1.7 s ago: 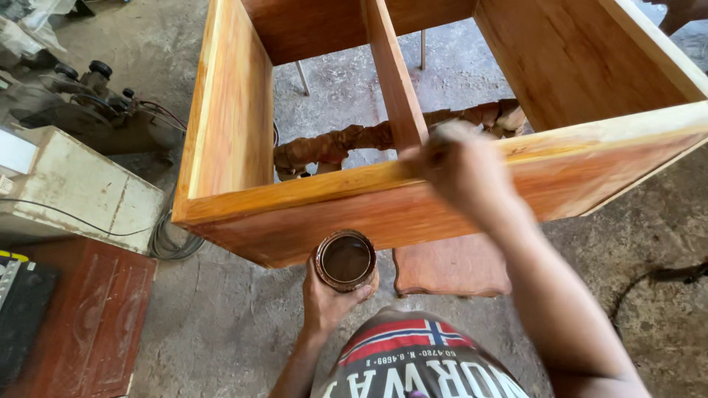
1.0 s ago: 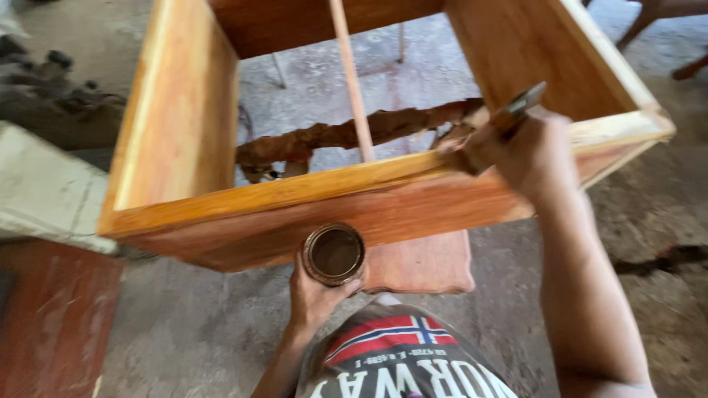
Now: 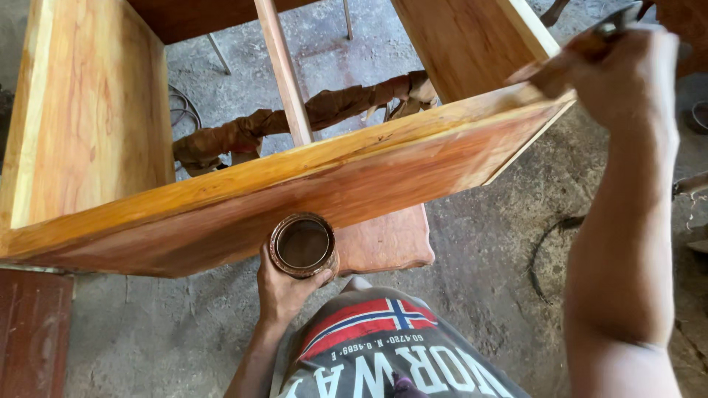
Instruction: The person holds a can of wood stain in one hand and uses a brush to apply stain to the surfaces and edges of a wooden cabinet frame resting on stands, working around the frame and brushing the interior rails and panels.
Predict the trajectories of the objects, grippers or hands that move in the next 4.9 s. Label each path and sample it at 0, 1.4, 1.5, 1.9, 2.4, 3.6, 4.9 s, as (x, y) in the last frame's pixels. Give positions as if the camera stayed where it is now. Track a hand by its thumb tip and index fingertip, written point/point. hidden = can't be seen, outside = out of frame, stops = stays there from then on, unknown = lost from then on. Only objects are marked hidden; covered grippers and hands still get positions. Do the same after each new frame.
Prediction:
open orange can of wood stain: (303, 247) (293, 262) (288, 264) (287, 278) (224, 301) (183, 343) (212, 322)
paintbrush with yellow handle: (575, 57) (526, 169) (416, 184) (310, 214) (309, 222) (380, 181) (228, 309)
left hand: (329, 270)/(285, 232) (320, 280)/(272, 250) (317, 280)/(269, 251) (313, 296)/(262, 262) (253, 321)/(204, 285) (214, 361)/(162, 333) (240, 339)/(173, 314)
right hand: (567, 54)/(568, 56) (502, 163)/(503, 159) (411, 186)/(412, 183) (334, 230)/(324, 212) (308, 231)/(304, 220) (363, 170)/(362, 169) (224, 312)/(226, 304)

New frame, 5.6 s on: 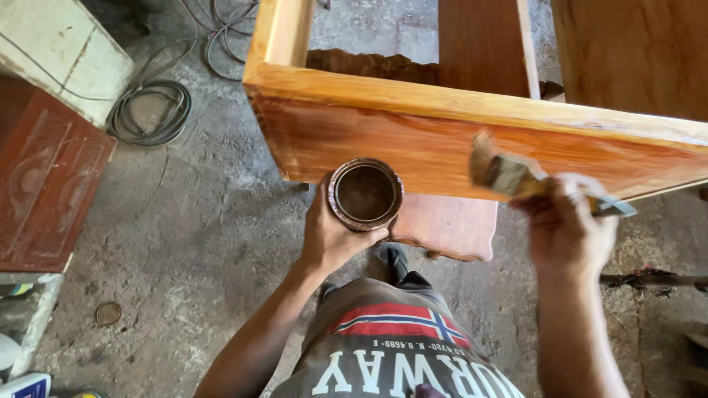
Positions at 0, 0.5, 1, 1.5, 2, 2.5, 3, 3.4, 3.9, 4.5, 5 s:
open orange can of wood stain: (365, 196) (387, 177) (419, 105) (392, 130) (314, 178) (161, 272) (75, 163) (90, 74) outside outside outside
paintbrush with yellow handle: (542, 186) (617, 50) outside outside (598, 45) (523, 77) (430, 60) (364, 64) (378, 20) outside outside
left hand: (387, 223)/(347, 170) (415, 211)/(367, 148) (465, 150)/(373, 71) (432, 160)/(344, 99) (348, 208)/(281, 160) (203, 279)/(120, 259) (114, 181)/(44, 152) (106, 96)/(70, 52) (107, 12)/outside outside outside
right hand: (571, 186)/(563, 187) (610, 55)/(612, 51) outside (533, 2)/(536, 0) (571, 66)/(571, 64) (504, 55)/(503, 60) (425, 37)/(425, 49) (362, 38)/(366, 60) outside/(381, 14) outside outside

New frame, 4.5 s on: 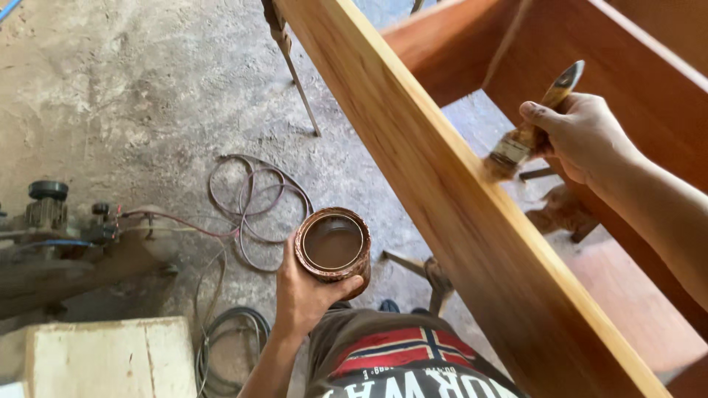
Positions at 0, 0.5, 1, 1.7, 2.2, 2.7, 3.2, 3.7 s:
open orange can of wood stain: (334, 249) (305, 123) (299, 75) (295, 33) (302, 34) (306, 39) (303, 36) (306, 48)
paintbrush with yellow handle: (535, 124) (429, 10) (414, 24) (462, 10) outside outside outside outside
left hand: (358, 277)/(313, 225) (317, 150)/(294, 100) (303, 103)/(294, 55) (301, 59)/(291, 15) (310, 61)/(298, 16) (314, 65)/(301, 20) (310, 66)/(296, 14) (307, 77)/(302, 21)
right hand: (525, 104)/(524, 121) (415, 17)/(421, 16) (411, 12)/(415, 14) (455, 11)/(456, 8) outside outside outside outside

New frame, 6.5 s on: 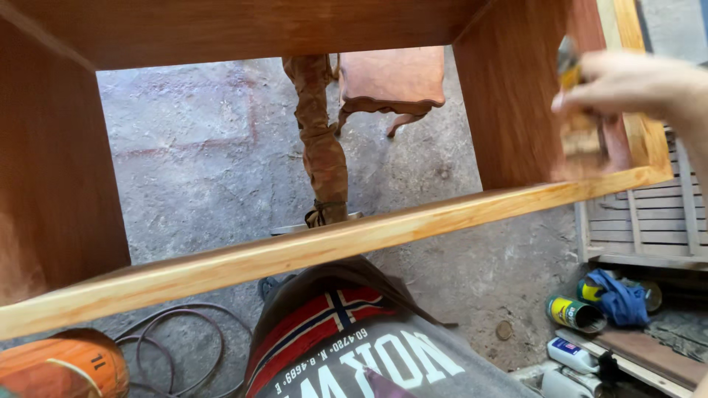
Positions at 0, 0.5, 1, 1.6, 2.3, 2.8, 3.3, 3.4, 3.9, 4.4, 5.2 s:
paintbrush with yellow handle: (577, 108) (288, 141) outside (92, 130) (146, 200) (218, 198) (462, 165) (490, 188) (470, 204) (375, 229) outside
right hand: (555, 98)/(567, 101) (269, 133)/(280, 138) outside (95, 146)/(93, 140) (137, 225)/(128, 232) (230, 216)/(218, 214) (421, 216)/(418, 209) (455, 206)/(456, 200) (464, 196)/(475, 193) (398, 250)/(404, 245) outside

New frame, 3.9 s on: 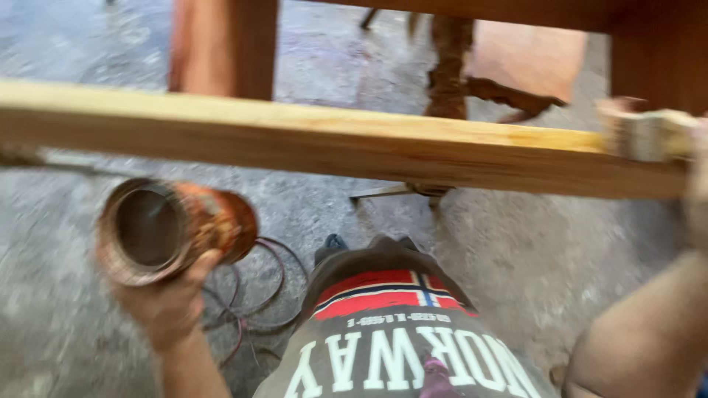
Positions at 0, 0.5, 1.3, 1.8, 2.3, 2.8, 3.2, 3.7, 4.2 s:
open orange can of wood stain: (175, 229) (255, 282) (153, 260) (113, 213) outside outside outside outside outside
paintbrush with yellow handle: (658, 135) (518, 155) (158, 253) (234, 208) (293, 169) (144, 144) (130, 142) (274, 157) (128, 144)
left hand: (212, 253)/(115, 210) (300, 291)/(219, 270) (189, 275)/(106, 247) (152, 244)/(62, 194) (17, 250)/outside outside outside outside outside
right hand: (653, 124)/(670, 121) (536, 184)/(544, 180) (148, 256)/(150, 246) (240, 203)/(245, 197) (289, 181)/(284, 174) (149, 158)/(142, 155) (130, 161)/(120, 154) (262, 169)/(262, 162) (111, 153)/(108, 149)

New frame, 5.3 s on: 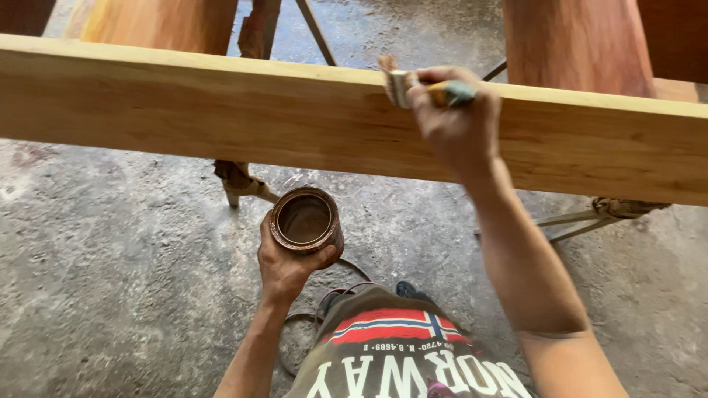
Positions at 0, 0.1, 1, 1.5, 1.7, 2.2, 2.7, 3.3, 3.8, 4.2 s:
open orange can of wood stain: (306, 223) (311, 220) (353, 213) (411, 200) (423, 197) (451, 181) (440, 180) (315, 200) (195, 222) (175, 221)
paintbrush with yellow handle: (426, 91) (510, 79) outside outside outside outside outside (399, 24) (521, 60) (289, 22)
left hand: (335, 249)/(289, 206) (340, 246)/(295, 203) (378, 237)/(332, 193) (434, 227)/(394, 176) (446, 224)/(406, 173) (470, 208)/(436, 159) (466, 205)/(426, 162) (347, 222)/(295, 187) (231, 246)/(174, 207) (210, 239)/(150, 206)
right hand: (421, 87)/(422, 82) (498, 71)/(498, 81) outside outside outside outside outside (385, 38)/(397, 44) (512, 44)/(513, 38) (285, 23)/(292, 28)

